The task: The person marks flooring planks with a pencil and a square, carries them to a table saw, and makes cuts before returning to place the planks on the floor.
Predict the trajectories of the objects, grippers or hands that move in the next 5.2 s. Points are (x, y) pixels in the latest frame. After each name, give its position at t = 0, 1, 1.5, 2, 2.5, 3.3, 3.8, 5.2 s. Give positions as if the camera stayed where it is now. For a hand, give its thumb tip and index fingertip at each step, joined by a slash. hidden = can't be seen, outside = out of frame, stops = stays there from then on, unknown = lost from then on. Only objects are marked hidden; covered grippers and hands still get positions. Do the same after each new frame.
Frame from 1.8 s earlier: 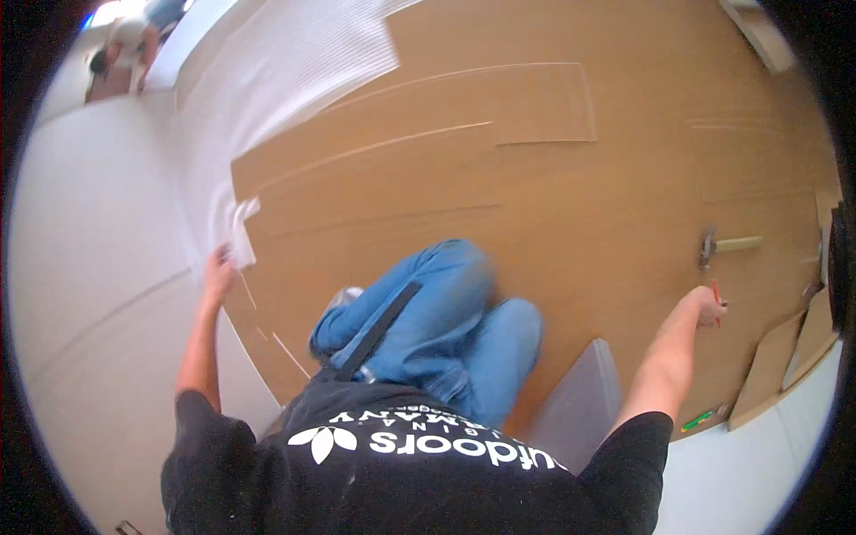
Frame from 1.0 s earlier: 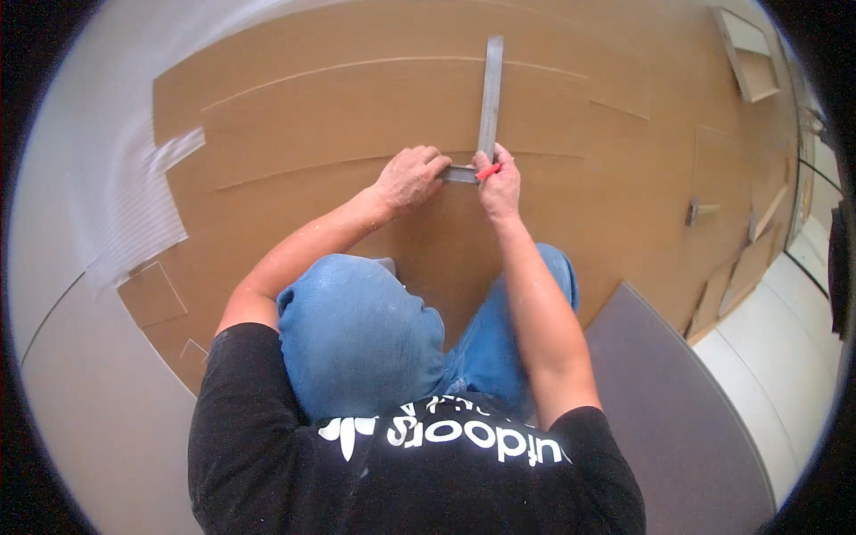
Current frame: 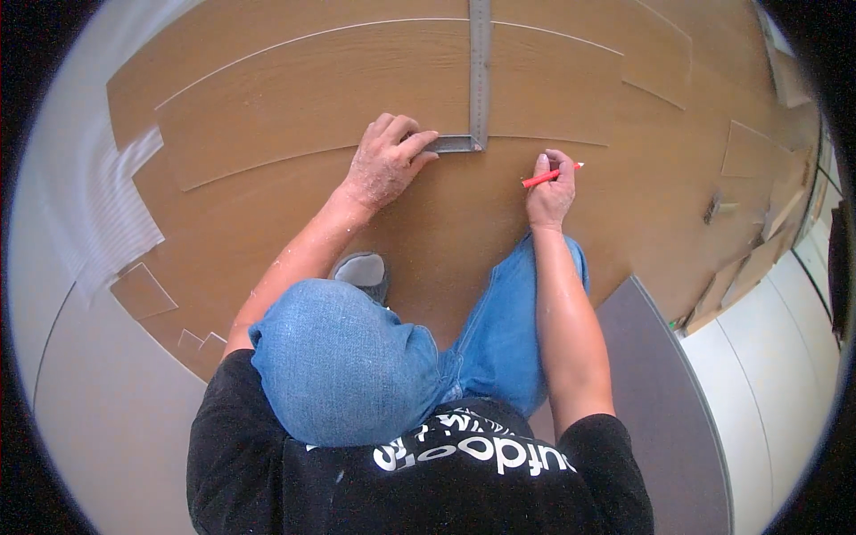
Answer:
metal try square: (479, 87) (475, 77) (476, 78) (475, 78) (474, 77) (476, 112) (522, 95) (542, 148)
red pencil: (551, 175) (551, 168) (516, 68) (509, 60) (512, 107) (495, 150) (549, 148) (556, 181)
short wood-look plank: (143, 292) (143, 292) (143, 292) (143, 292) (143, 292) (143, 292) (142, 291) (250, 115)
left hand: (429, 156)/(434, 137) (453, 157)/(480, 107) (455, 157)/(480, 106) unknown
right hand: (543, 156)/(547, 154) (544, 144)/(542, 131) (508, 60)/(509, 49) (500, 55)/(505, 42) (506, 103)/(503, 91) (470, 159)/(490, 128) (516, 160)/(537, 126) (525, 183)/(563, 157)

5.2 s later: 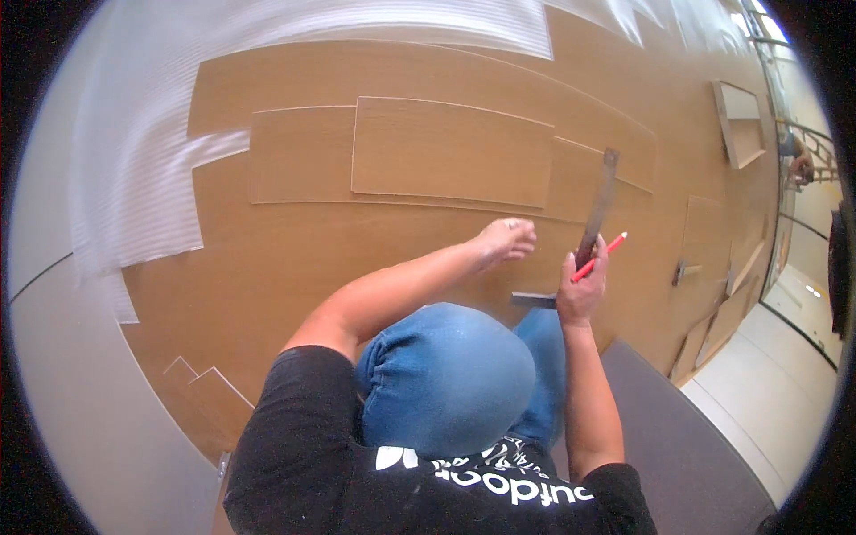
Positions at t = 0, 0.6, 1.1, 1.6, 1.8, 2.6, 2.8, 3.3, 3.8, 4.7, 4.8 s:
metal try square: (591, 234) (461, 164) (463, 163) (463, 160) (465, 160) (463, 161) (466, 161) (467, 160) (463, 159) (618, 158) (618, 160)
red pencil: (599, 257) (526, 204) (526, 226) (520, 228) (515, 220) (506, 176) (499, 151) (495, 139) (554, 216) (637, 249) (636, 250)
short wood-look plank: (455, 150) (455, 150) (455, 150) (482, 152) (483, 161) stops
left hand: (531, 225)/(534, 231) (420, 227)/(427, 207) (421, 224)/(423, 206) (415, 218)/(424, 190) (432, 224)/(456, 183) (432, 220)/(464, 177) (435, 222)/(467, 177) (437, 219)/(466, 176) (430, 215)/(460, 174) (590, 187)/(601, 177) (593, 190)/(600, 178)
right hand: (578, 259)/(604, 240) (496, 206)/(520, 187) (498, 230)/(519, 209) (498, 236)/(512, 210) (497, 231)/(505, 206) (500, 181)/(503, 157) (496, 151)/(497, 138) (491, 141)/(494, 126) (547, 219)/(546, 203) (619, 248)/(631, 243) (618, 247)/(631, 242)

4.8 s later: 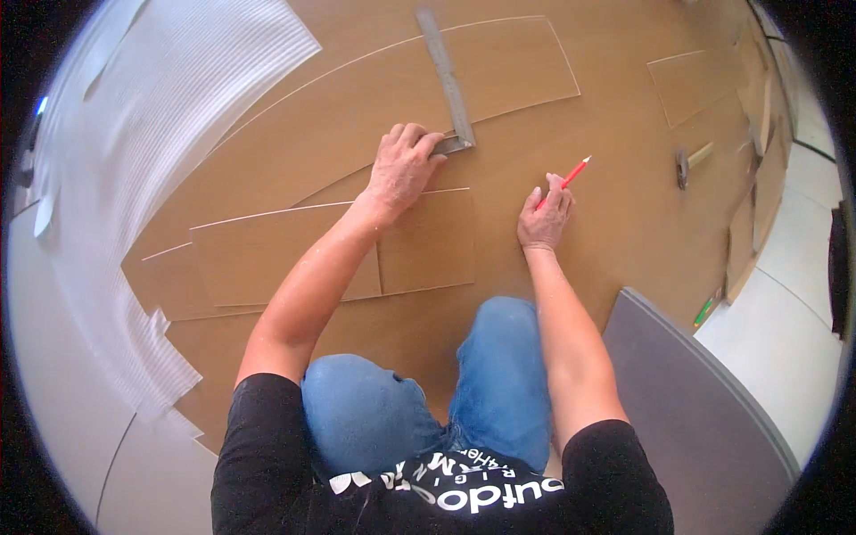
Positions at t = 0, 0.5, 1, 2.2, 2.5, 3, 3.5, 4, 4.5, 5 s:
metal try square: (453, 96) (452, 89) (449, 85) (446, 86) (448, 86) (449, 86) (449, 88) (449, 89) (455, 112) (593, 198)
red pencil: (566, 181) (565, 184) (566, 185) (470, 61) (456, 48) (454, 46) (459, 70) (568, 191) (568, 252) (568, 252)
medium-length wood-look plank: (411, 243) (411, 243) (411, 243) (411, 243) (411, 243) (411, 243) (411, 243) (411, 243) (411, 243) (385, 278)
short wood-look plank: (284, 254) (284, 254) (284, 254) (284, 254) (284, 254) (284, 254) (284, 254) (284, 254) (278, 267) (272, 287)
left hand: (441, 158)/(441, 137) (446, 152)/(443, 133) (444, 154)/(432, 118) (445, 155)/(457, 102) (447, 152)/(457, 102) (448, 150)/(457, 101) (447, 154)/(457, 103) (453, 166)/(460, 111) (312, 240)/(297, 206) (312, 266)/(299, 233)
right hand: (538, 189)/(552, 174) (537, 196)/(549, 179) (539, 197)/(549, 181) (481, 76)/(477, 60) (465, 56)/(464, 53) (462, 53)/(461, 53) (474, 78)/(472, 76) (568, 207)/(572, 206) (448, 139)/(480, 137) (527, 186)/(547, 174)

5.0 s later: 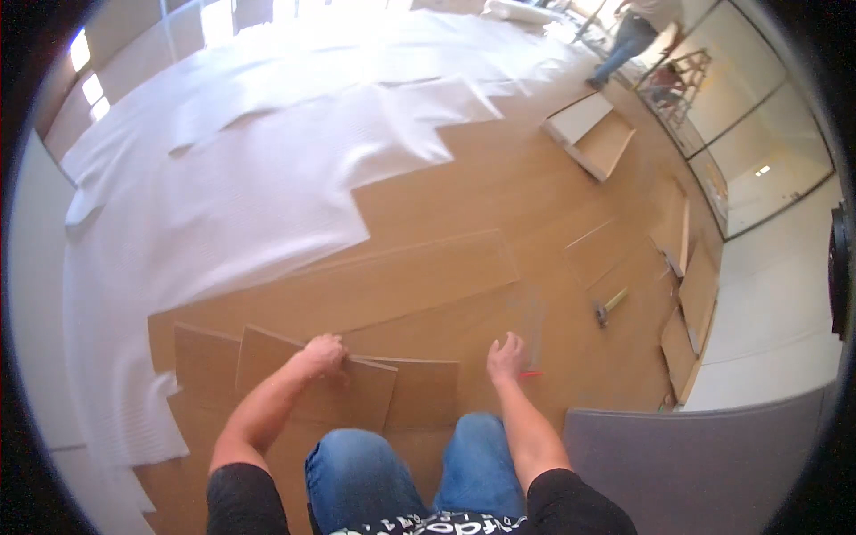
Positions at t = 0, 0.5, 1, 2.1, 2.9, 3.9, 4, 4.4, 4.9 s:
medium-length wood-look plank: (408, 393) (320, 325) (361, 304) hidden hidden hidden hidden hidden hidden
short wood-look plank: (318, 383) (297, 328) (329, 308) hidden hidden hidden hidden hidden hidden
long wood-look plank: (348, 294) (348, 294) (348, 294) (365, 348) (403, 355) outside outside outside outside
left hand: (347, 380)/(339, 355) (332, 296)/(310, 296) (346, 304)/(333, 270) (343, 357)/(338, 352) (327, 459)/(314, 426) unknown
right hand: (501, 341)/(514, 333) (460, 362)/(472, 348) (463, 362)/(477, 346) (455, 360)/(472, 344) (471, 462)/(466, 444) unknown

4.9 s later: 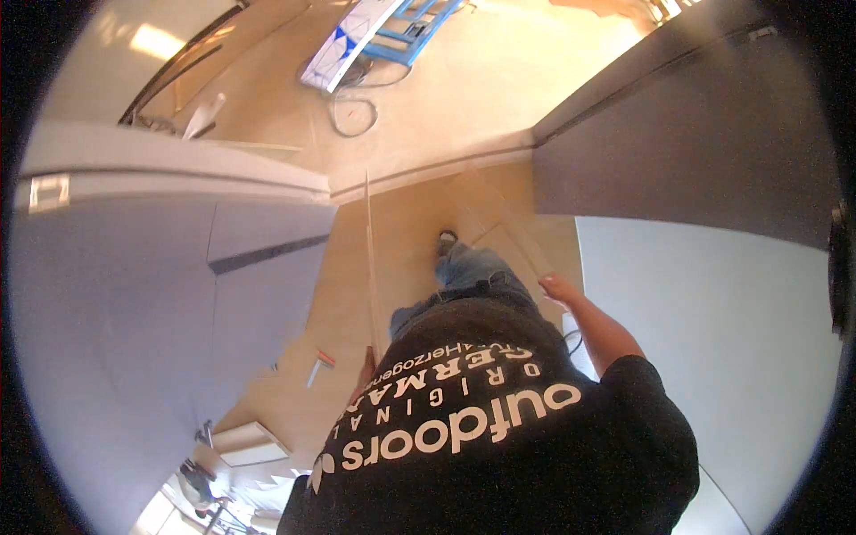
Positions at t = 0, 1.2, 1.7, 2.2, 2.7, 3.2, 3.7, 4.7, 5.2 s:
long wood-look plank: (370, 294) outside outside outside outside (642, 5) (621, 21) (628, 15) (631, 5)
left hand: (365, 341)/(383, 353) outside/(457, 9) outside outside outside (627, 6)/(623, 12) (612, 25)/(607, 33) (630, 64)/(631, 69) (629, 58)/(626, 60)
right hand: (537, 284)/(540, 285) (568, 53)/(565, 61) (624, 76)/(619, 80) (675, 55)/(673, 62) (696, 45)/(695, 50) (703, 51)/(704, 56) (652, 12)/(653, 7) outside (660, 4)/(659, 3)

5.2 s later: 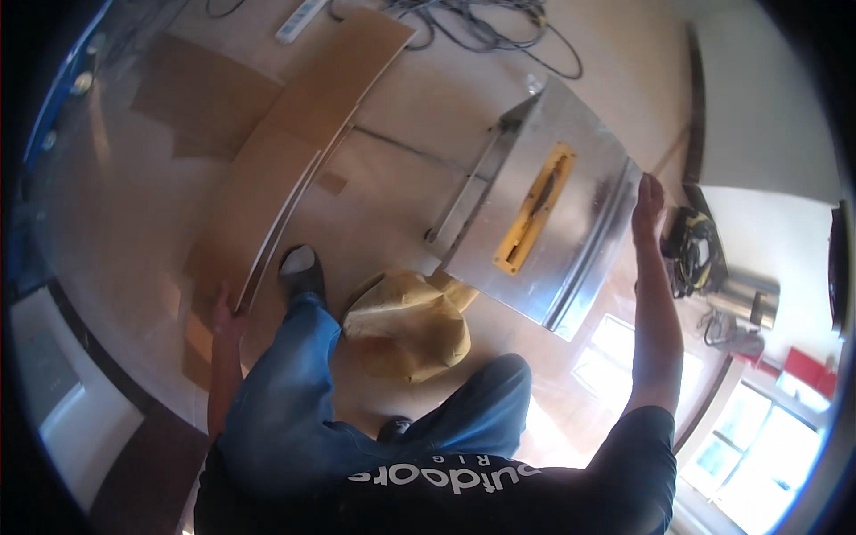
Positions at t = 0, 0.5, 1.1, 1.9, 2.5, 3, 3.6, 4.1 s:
short wood-look plank: (250, 221) (399, 49) (576, 121) (579, 133) (576, 134) (574, 138) (568, 151) (561, 163)
left hand: (223, 281)/(233, 277) (236, 130)/(251, 116) (496, 72)/(492, 68) (515, 115)/(509, 104) (516, 117)/(508, 108) (513, 125)/(504, 114) (504, 138)/(496, 125) (494, 152)/(487, 145)
right hand: (645, 178)/(646, 175) (693, 204)/(671, 172) (632, 195)/(632, 196) (640, 212)/(635, 208) (639, 214)/(632, 211) (638, 221)/(627, 219) (632, 236)/(622, 235) (625, 250)/(618, 245)

